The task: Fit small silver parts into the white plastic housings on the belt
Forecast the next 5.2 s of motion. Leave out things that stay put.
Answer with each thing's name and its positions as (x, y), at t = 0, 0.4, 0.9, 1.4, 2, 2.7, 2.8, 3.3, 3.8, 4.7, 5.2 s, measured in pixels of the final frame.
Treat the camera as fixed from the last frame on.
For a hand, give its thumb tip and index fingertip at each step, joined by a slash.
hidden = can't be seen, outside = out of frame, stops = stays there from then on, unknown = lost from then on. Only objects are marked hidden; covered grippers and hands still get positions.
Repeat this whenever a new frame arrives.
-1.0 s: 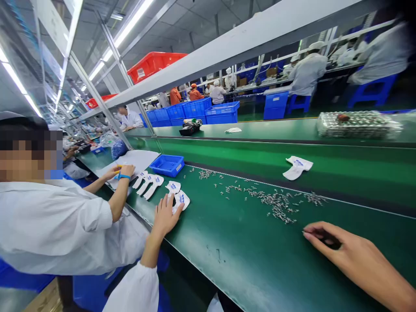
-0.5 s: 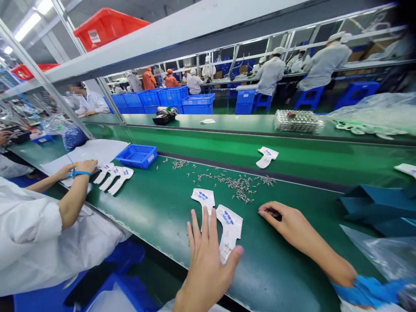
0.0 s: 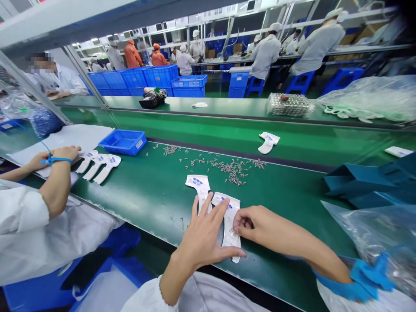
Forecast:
white plastic housing with blue print: (229, 221) (229, 221) (229, 221) (229, 221) (229, 221) (229, 221) (229, 221) (229, 221) (229, 221) (229, 221) (228, 211)
left hand: (245, 256)/(231, 200) (246, 260)/(230, 202) (246, 259)/(230, 201) (245, 258)/(228, 199) (240, 245)/(227, 199) (248, 256)/(229, 199) (261, 263)/(234, 197) (263, 257)/(239, 200) (261, 251)/(240, 200) (258, 254)/(240, 201) (242, 230)/(239, 205)
right hand: (239, 229)/(240, 237) (236, 229)/(241, 236) (235, 226)/(236, 225) (244, 190)/(241, 189) (228, 182)/(226, 185) (238, 208)/(240, 215) (237, 219)/(241, 229) (233, 225)/(242, 237) (236, 223)/(242, 236) (236, 226)/(235, 222) (248, 186)/(244, 182)

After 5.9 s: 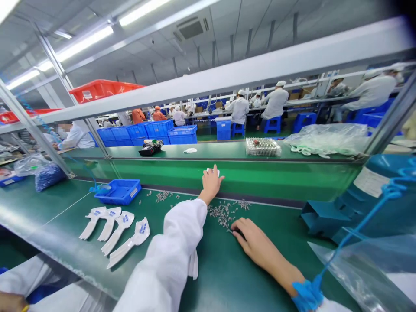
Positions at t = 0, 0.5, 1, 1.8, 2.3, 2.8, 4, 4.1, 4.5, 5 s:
white plastic housing with blue print: (212, 173) (221, 187) stops
white plastic housing with blue print: (194, 263) (194, 263) (191, 254) (185, 269) (189, 270) (195, 268) (206, 262) stops
left hand: (223, 177)/(218, 169) (218, 197)/(212, 186) (225, 299)/(206, 239) outside/(197, 237) outside/(195, 237) outside/(197, 238) outside/(201, 239) outside/(201, 238) outside/(202, 239) outside/(203, 240)
right hand: (235, 230)/(232, 233) (242, 227)/(236, 230) (232, 243)/(235, 239) (208, 270)/(206, 268) (207, 269)/(203, 267) unknown

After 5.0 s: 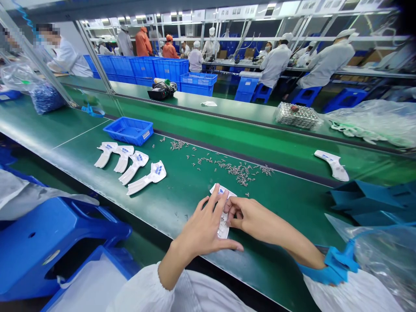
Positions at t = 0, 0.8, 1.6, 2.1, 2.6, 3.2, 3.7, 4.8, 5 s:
white plastic housing with blue print: (224, 208) (224, 208) (222, 173) (249, 129) (276, 139) stops
white plastic housing with blue print: (150, 177) (150, 177) (150, 177) (150, 177) (158, 172) (212, 199) (217, 205) stops
left hand: (247, 257)/(229, 191) (240, 253)/(226, 189) (214, 181)/(206, 157) (245, 132)/(242, 125) (179, 177)/(175, 163) (223, 227)/(211, 190) (234, 236)/(217, 187) stops
right hand: (231, 221)/(227, 217) (240, 205)/(240, 203) (251, 187)/(247, 177) (264, 185)/(256, 186) (263, 189)/(262, 191) (259, 191)/(258, 193) (222, 214)/(220, 219) (247, 194)/(242, 191) (250, 194)/(247, 195)

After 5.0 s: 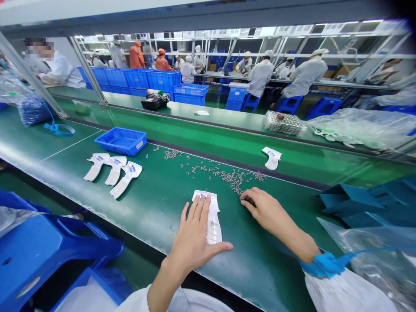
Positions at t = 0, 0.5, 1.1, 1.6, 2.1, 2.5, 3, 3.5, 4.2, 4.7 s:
small silver spring: (241, 198) (246, 192) (255, 188) (255, 186) (257, 187) (258, 187) (260, 186) (262, 188) (258, 187) (264, 183)
left hand: (233, 249)/(211, 196) (241, 201)/(246, 195) (255, 192)/(253, 190) (251, 187)/(254, 188) (257, 187)/(257, 188) (257, 185)/(257, 192) (262, 189)/(259, 192) (257, 187)/(257, 198) (258, 186)/(255, 197) (254, 183)/(252, 191)
right hand: (245, 201)/(242, 203) (248, 197)/(245, 197) (258, 186)/(252, 192) (258, 187)/(255, 190) (261, 187)/(258, 189) (261, 190)/(259, 192) (262, 189)/(261, 192) (269, 192)/(264, 192) (262, 190)/(259, 193) (268, 189)/(265, 191)

